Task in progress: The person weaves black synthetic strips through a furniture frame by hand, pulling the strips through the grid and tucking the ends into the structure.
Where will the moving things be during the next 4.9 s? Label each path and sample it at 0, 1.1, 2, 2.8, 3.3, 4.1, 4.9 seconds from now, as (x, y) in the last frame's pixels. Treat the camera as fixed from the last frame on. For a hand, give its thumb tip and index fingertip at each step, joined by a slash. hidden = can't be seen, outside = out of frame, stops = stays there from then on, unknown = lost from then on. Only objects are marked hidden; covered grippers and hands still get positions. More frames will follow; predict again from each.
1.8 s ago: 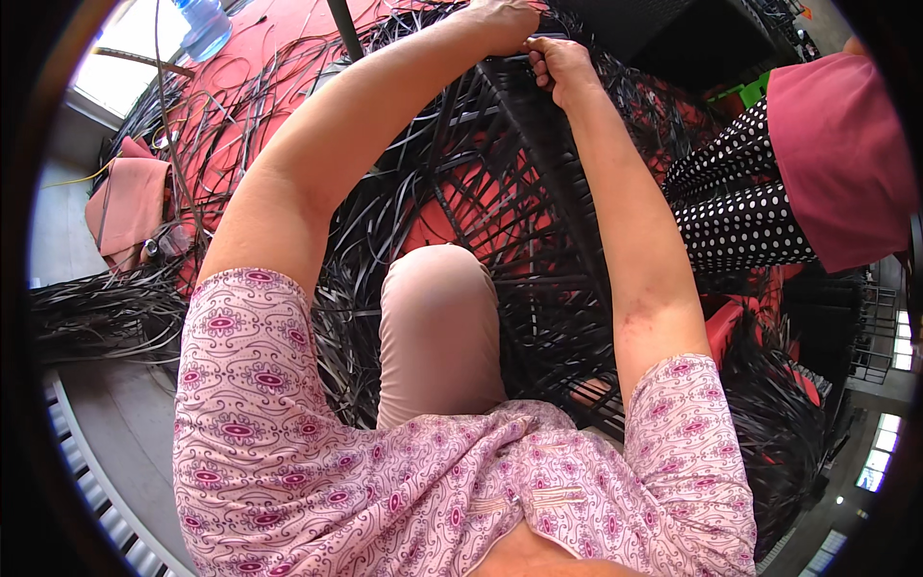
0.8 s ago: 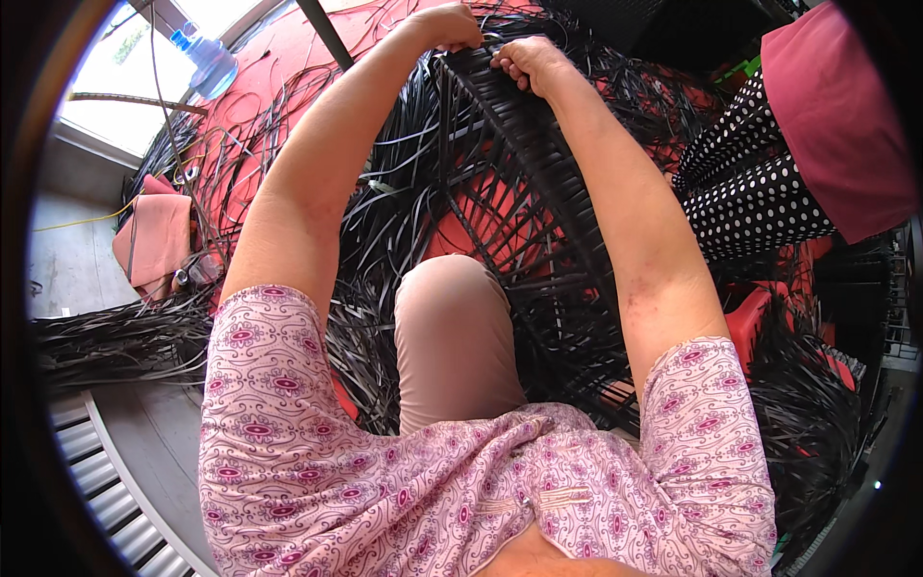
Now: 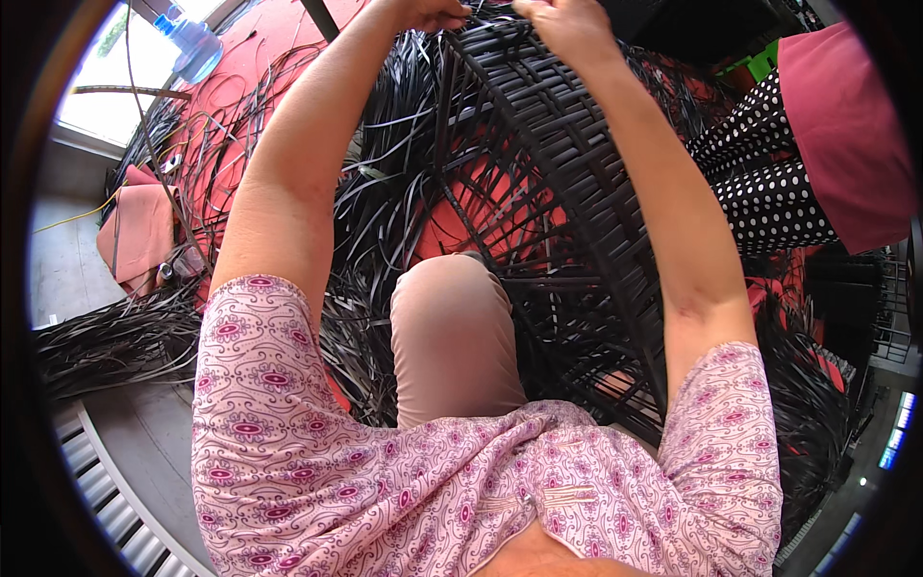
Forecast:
black woven furniture frame: (594, 180) (631, 193) (648, 252) (681, 348) (699, 370) (690, 331) (664, 287)
black synthetic strip: (490, 12) (445, 18) hidden hidden hidden hidden hidden
left hand: (464, 13)/(460, 19) outside (531, 98)/(518, 83) (627, 370)/(668, 345) (642, 394)/(668, 380) (659, 323)/(647, 266) (575, 125)/(561, 102)
right hand: (523, 11)/(539, 5) (548, 198)/(577, 169) (585, 283)/(620, 263) (650, 398)/(677, 397) (657, 424)/(677, 426) (675, 410)/(705, 395) (681, 408)/(707, 395)

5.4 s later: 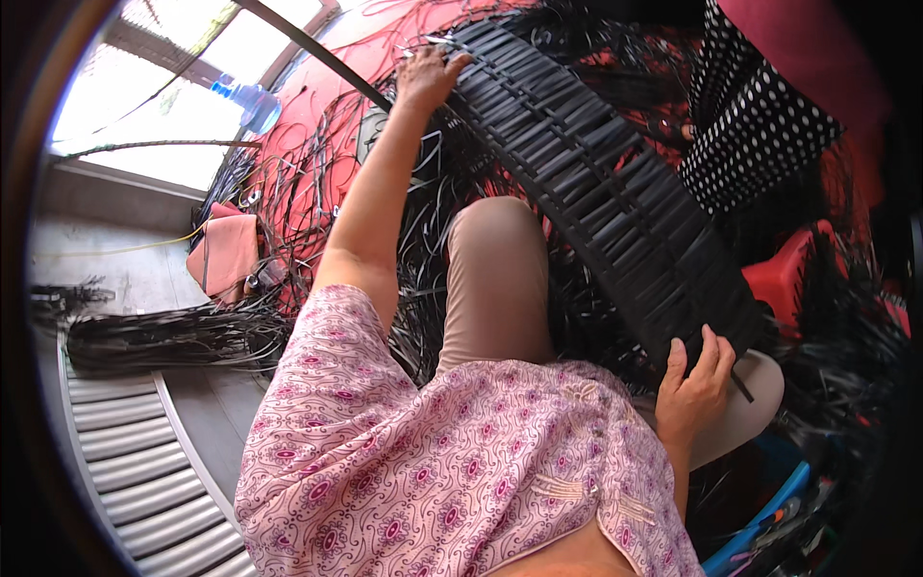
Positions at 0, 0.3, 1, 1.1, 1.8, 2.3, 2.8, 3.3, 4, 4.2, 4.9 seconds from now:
black woven furniture frame: (598, 180) (603, 200) (637, 216) (628, 213) (600, 205) (606, 212) (626, 222) (617, 225) (621, 216) stops
long black synthetic strip: hidden hidden hidden hidden hidden hidden hidden hidden (703, 447) (655, 429) (663, 421)
left hand: (461, 59)/(448, 47) (505, 72)/(489, 57) (702, 353)/(718, 314) (696, 345)/(711, 309) (689, 349)/(698, 305) (689, 343)/(704, 308) (697, 349)/(713, 315) (696, 342)/(714, 314) (700, 458)/(714, 429) (669, 343)/(690, 365) (660, 446)/(651, 448)
right hand: (680, 340)/(710, 326) (679, 341)/(703, 330) (765, 426)/(775, 422) (736, 445)/(735, 442) (678, 489)/(675, 489) (675, 493)/(673, 494) (672, 492)/(673, 493) (668, 506)/(666, 509) (690, 473)/(681, 468) (652, 466)/(644, 466) (687, 382)/(673, 361)

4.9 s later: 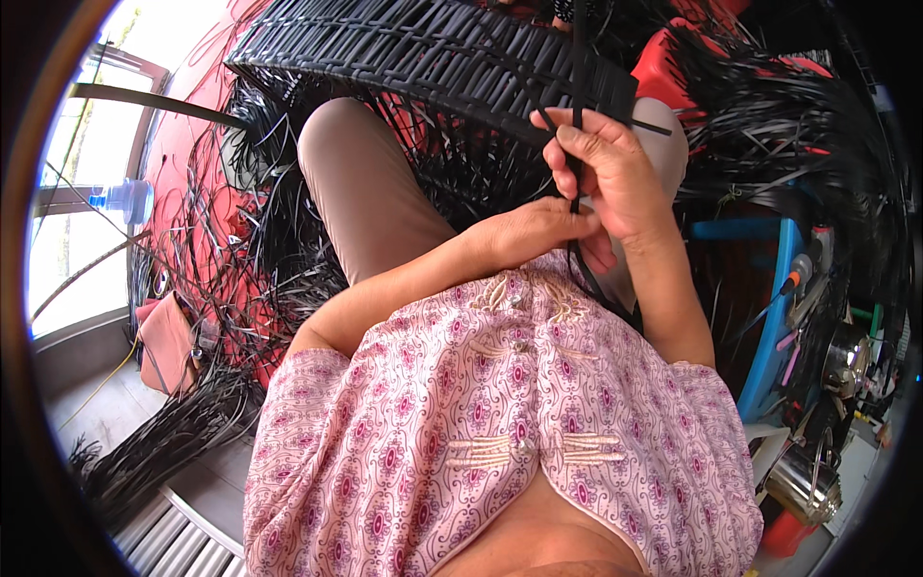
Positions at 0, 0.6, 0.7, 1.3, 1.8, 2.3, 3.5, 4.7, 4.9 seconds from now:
long black synthetic strip: (575, 195) (529, 179) (530, 177) (526, 205) (532, 210) (531, 223) (565, 228) (563, 223) (565, 218)
left hand: (595, 227)/(594, 246) (462, 128)/(474, 133) (462, 128)/(475, 137) (464, 156)/(472, 143) (484, 169)/(482, 165) (480, 174)/(479, 161) (528, 198)/(526, 180) (544, 200)/(543, 185) (556, 205)/(553, 188)
right hand: (563, 130)/(538, 125) (543, 204)/(523, 213) (543, 205)/(525, 214) (549, 217)/(533, 241) (566, 245)/(547, 266) (566, 262)/(551, 282) (589, 263)/(584, 245) (563, 240)/(554, 233) (570, 227)/(559, 228)

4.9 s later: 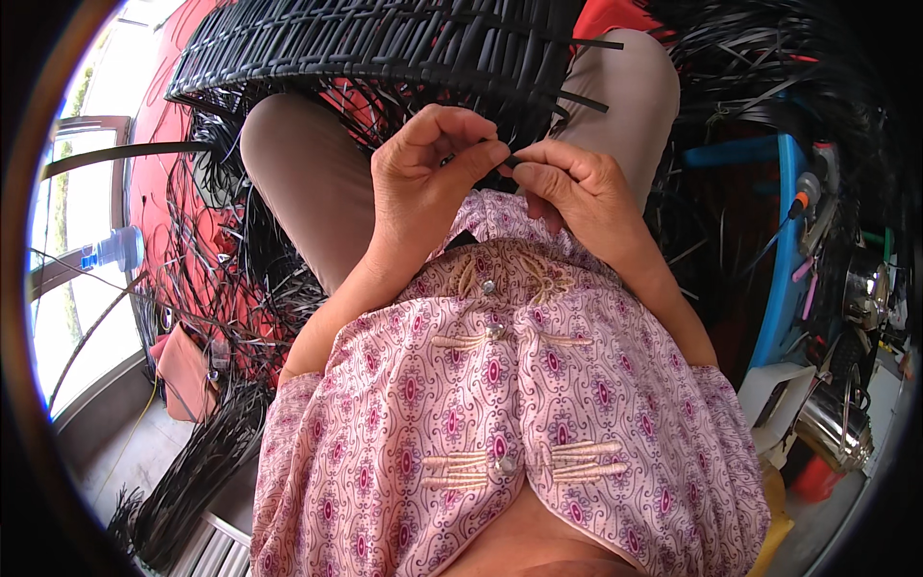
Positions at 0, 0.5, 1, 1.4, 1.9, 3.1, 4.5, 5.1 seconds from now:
long black synthetic strip: (509, 160) (529, 112) (570, 77) (551, 81) (545, 80) (541, 67) (567, 94) (565, 81)
left hand: (494, 147)/(485, 129) (497, 102)/(503, 84) (553, 73)/(525, 61) (544, 68)/(521, 64) (533, 66)/(520, 63) (501, 41)/(497, 44) outside (435, 13)/(429, 26)
right hand: (517, 170)/(508, 173) (559, 130)/(549, 134) (592, 73)/(578, 83) (567, 83)/(559, 96) (562, 80)/(553, 92) (562, 79)/(563, 89) (544, 11)/(521, 6) (558, 116)/(570, 106)

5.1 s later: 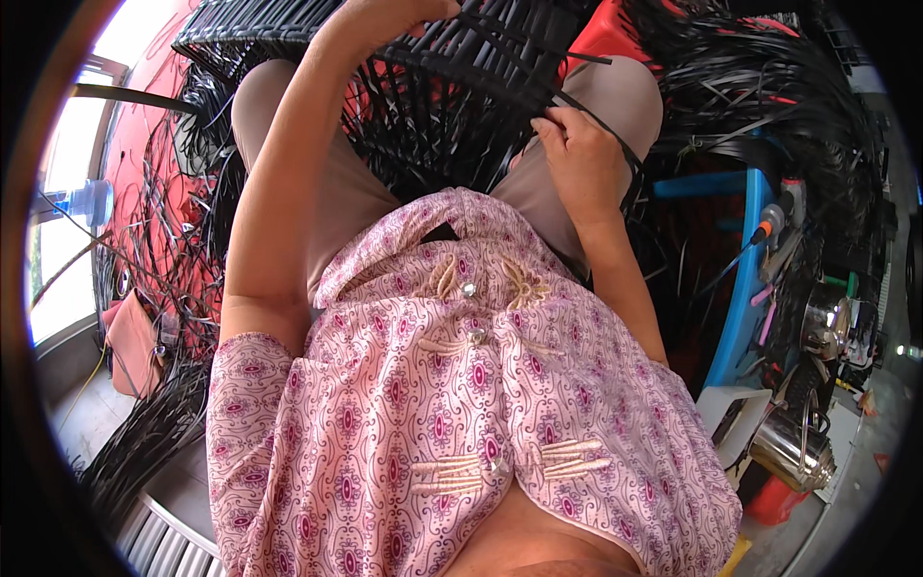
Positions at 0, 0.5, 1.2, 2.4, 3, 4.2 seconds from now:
long black synthetic strip: (555, 89) (536, 63) (531, 55) (496, 42) outside (477, 26)
left hand: (451, 10)/(443, 20) outside (507, 49)/(480, 52) (483, 33)/(482, 38) outside (463, 38)/(443, 32)
right hand: (543, 121)/(555, 115) (545, 16)/(523, 14) (549, 32)/(542, 40) (501, 41)/(515, 42) outside (485, 17)/(486, 27)

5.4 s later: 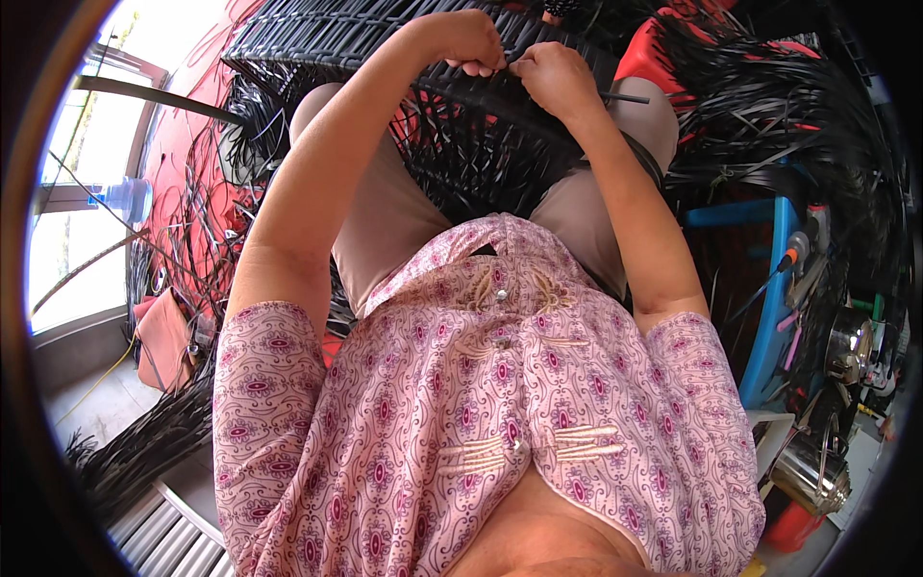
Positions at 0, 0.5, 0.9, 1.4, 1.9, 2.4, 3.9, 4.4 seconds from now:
long black synthetic strip: (508, 68) (471, 14) (491, 40) (495, 52) (486, 53) (482, 57) (462, 30) (460, 37)
left hand: (499, 62)/(491, 68) (461, 5)/(451, 16) (468, 31)/(457, 41) (477, 59)/(458, 61) (470, 54)/(465, 60) (473, 54)/(464, 61) (446, 47)/(426, 55) (445, 46)/(429, 49)
right hand: (515, 63)/(525, 66) (488, 18)/(484, 23) (511, 27)/(507, 40) (506, 42)/(505, 54) (497, 54)/(505, 64) (491, 58)/(501, 65) (471, 15)/(466, 25) (466, 25)/(461, 36)

